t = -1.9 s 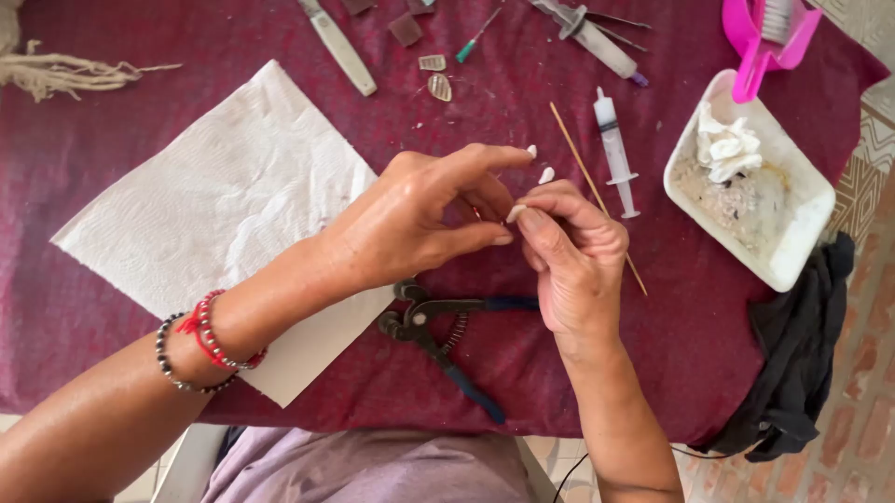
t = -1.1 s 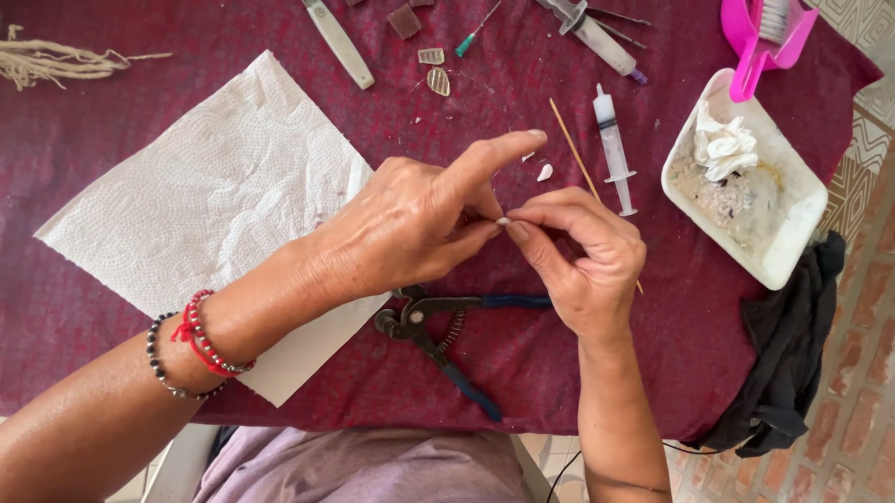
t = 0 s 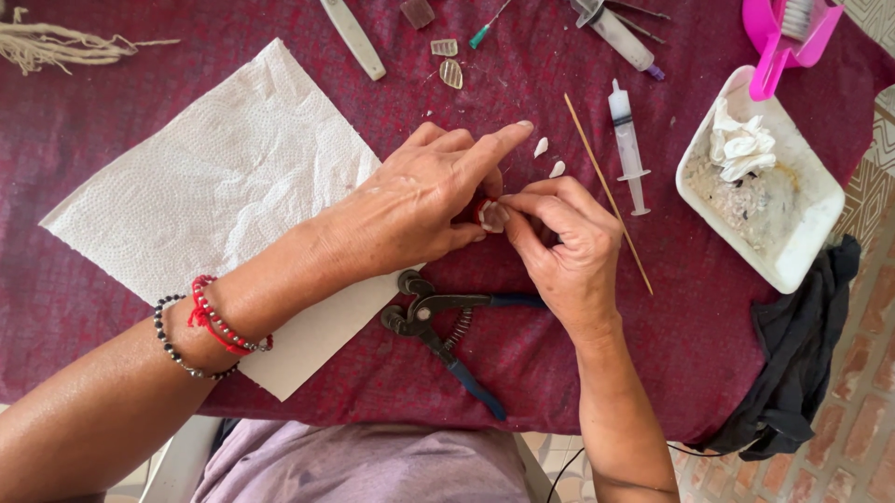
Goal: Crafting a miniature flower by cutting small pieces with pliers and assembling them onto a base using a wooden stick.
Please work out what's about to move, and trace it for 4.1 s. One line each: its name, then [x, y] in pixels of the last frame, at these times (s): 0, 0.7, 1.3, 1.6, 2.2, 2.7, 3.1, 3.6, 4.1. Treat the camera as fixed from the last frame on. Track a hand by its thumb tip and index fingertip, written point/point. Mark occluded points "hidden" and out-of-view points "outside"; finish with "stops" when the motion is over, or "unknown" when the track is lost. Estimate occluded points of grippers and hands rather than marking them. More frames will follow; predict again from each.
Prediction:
blue-handled wheeled cutting pliers: [447, 328] [447, 328] [447, 328] [447, 328] [447, 328] [479, 306] [466, 206] [451, 227] [403, 293]
small dark purple glass tile: hidden hidden hidden hidden outside outside outside [348, 104] [324, 230]
left hand: [489, 226]/[526, 127] [485, 227]/[525, 125] [490, 226]/[527, 129] [478, 234]/[525, 129] [295, 71]/[346, 17] [356, 272]/[293, 165] outside [385, 7]/outside [313, 250]/[305, 243]
right hand: [497, 202]/[504, 201] [536, 222]/[502, 209] [510, 220]/[492, 206] [541, 219]/[499, 206] [474, 420]/[536, 300] [512, 361]/[510, 326] [450, 342]/[414, 303] [459, 354]/[403, 319] [412, 416]/[380, 384]

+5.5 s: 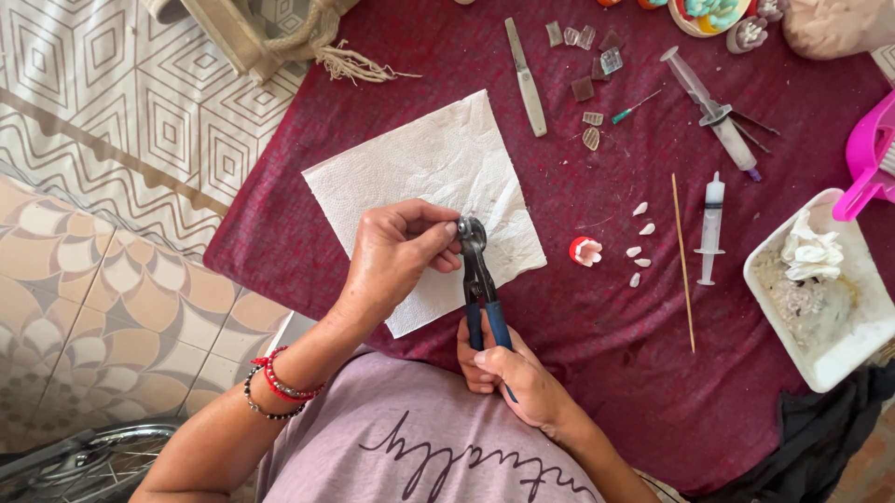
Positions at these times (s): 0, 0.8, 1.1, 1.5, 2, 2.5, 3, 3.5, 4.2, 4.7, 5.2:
left hand: [454, 227]/[463, 222] [451, 227]/[459, 219] [452, 227]/[460, 219] [444, 229]/[453, 214] [445, 229]/[454, 215] [447, 228]/[453, 216] [446, 227]/[451, 211] [441, 223]/[438, 220] [444, 227]/[451, 208] [443, 228]/[455, 213] [441, 225]/[440, 218]
right hand: [476, 358]/[466, 348] [468, 357]/[469, 346] [467, 357]/[470, 346] [478, 353]/[451, 338] [473, 354]/[462, 345] [473, 355]/[461, 341] [467, 354]/[470, 345] [474, 355]/[443, 338] [474, 355]/[469, 346] [471, 353]/[474, 344] [482, 353]/[450, 336]

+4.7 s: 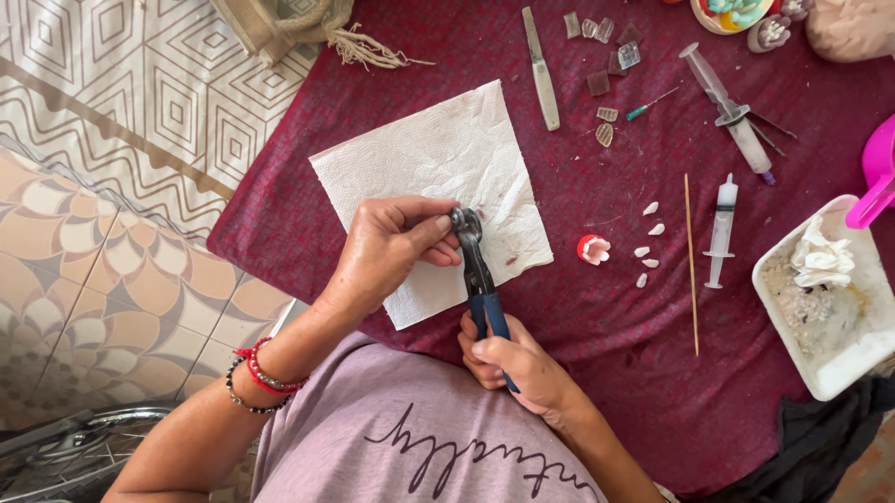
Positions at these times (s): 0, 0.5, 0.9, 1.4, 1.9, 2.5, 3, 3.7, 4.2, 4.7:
left hand: [449, 222]/[461, 207] [447, 219]/[446, 212] [449, 222]/[443, 216] [449, 224]/[460, 211] [446, 225]/[454, 207] [446, 226]/[454, 215] [445, 226]/[452, 212] stops
right hand: [472, 349]/[475, 340] [484, 350]/[452, 331] [482, 352]/[448, 333] [479, 349]/[474, 340] [478, 345]/[461, 337] [479, 353]/[444, 332] [476, 347]/[461, 336] [479, 345]/[470, 339] [481, 345]/[458, 334] [478, 350]/[445, 333]

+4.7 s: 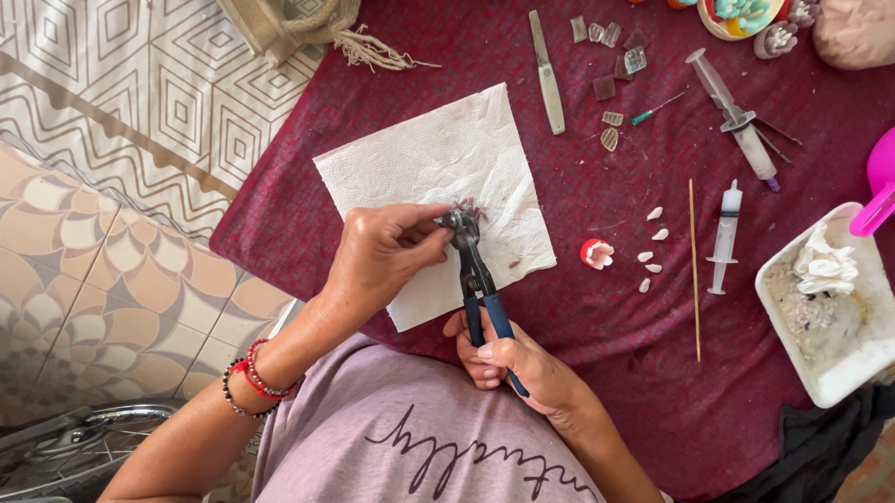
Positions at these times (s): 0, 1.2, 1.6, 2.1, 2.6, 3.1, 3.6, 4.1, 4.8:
blue-handled wheeled cutting pliers: [475, 275] [476, 275] [487, 275] [490, 275] [482, 280] [473, 288] [472, 286] [489, 277] [495, 275]
small dark purple glass tile: [446, 224] [444, 231] [427, 229] [404, 227] [436, 242] [437, 236] [438, 234] [439, 237] [454, 235]
left hand: [446, 233]/[452, 211] [437, 239]/[433, 194] [411, 224]/[409, 200] [395, 223]/[408, 207] [433, 253]/[423, 254] [437, 245]/[427, 245] [437, 246]/[426, 244] [439, 241]/[424, 216] [449, 245]/[463, 228]
right hand: [481, 352]/[448, 335] [476, 349]/[473, 340] [486, 352]/[479, 342] [490, 354]/[478, 342] [486, 361]/[469, 348] [485, 371]/[452, 348] [477, 363]/[464, 351] [492, 356]/[477, 343] [496, 360]/[478, 339]

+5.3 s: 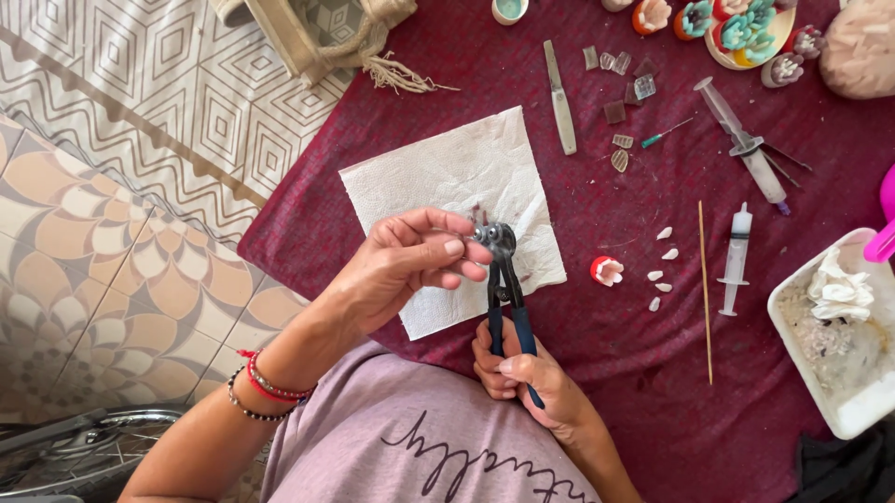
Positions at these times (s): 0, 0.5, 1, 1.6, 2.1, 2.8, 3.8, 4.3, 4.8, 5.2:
blue-handled wheeled cutting pliers: [503, 285] [503, 284] [497, 298] [492, 300] [496, 297] [491, 297] [483, 290] [480, 287] [540, 295] [565, 298]
left hand: [461, 248]/[470, 234] [462, 243]/[473, 236] [455, 243]/[453, 243] [459, 239]/[461, 244] [462, 234]/[468, 236] [463, 240]/[469, 242] [447, 196]/[495, 216] [445, 190]/[495, 205] [443, 212]/[473, 173] [448, 224]/[490, 209]
right hand: [504, 367]/[486, 348] [503, 368]/[485, 345] [501, 382]/[477, 357] [501, 387]/[471, 358] [507, 384]/[461, 350] [503, 377]/[471, 357] [487, 372]/[470, 355] [478, 363]/[476, 354] [524, 377]/[509, 352] [532, 371]/[522, 346]

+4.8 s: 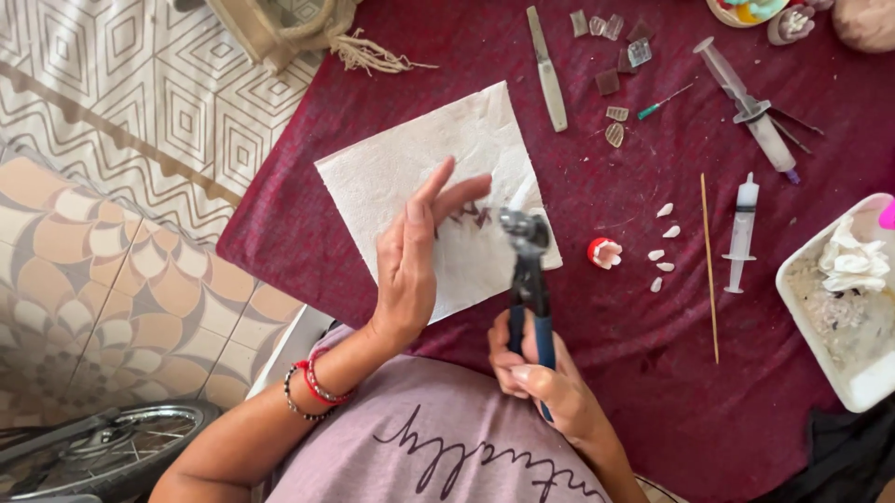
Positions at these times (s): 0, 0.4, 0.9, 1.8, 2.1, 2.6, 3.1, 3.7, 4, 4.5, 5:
blue-handled wheeled cutting pliers: [529, 285] [556, 287] [545, 279] [530, 288] [536, 297] [544, 298] [543, 271] [528, 274] [511, 274] [514, 274] [501, 274]
left hand: [417, 206]/[449, 160] [427, 216]/[470, 198] [436, 204]/[466, 196] [465, 200]/[461, 198] [712, 238]/[718, 248] [858, 217]/outside [454, 209]/[467, 205] [473, 207]/[479, 203] [476, 218]/[480, 214] [471, 214]/[467, 211] [466, 221]/[473, 214]
right hand: [514, 372]/[499, 345] [524, 365]/[513, 338] [518, 360]/[507, 333] [506, 367]/[510, 356] [524, 354]/[518, 357] [519, 349]/[514, 331] [524, 357]/[510, 335] [511, 358]/[498, 334] [500, 359]/[485, 338] [505, 359]/[485, 337] [498, 360]/[459, 328]

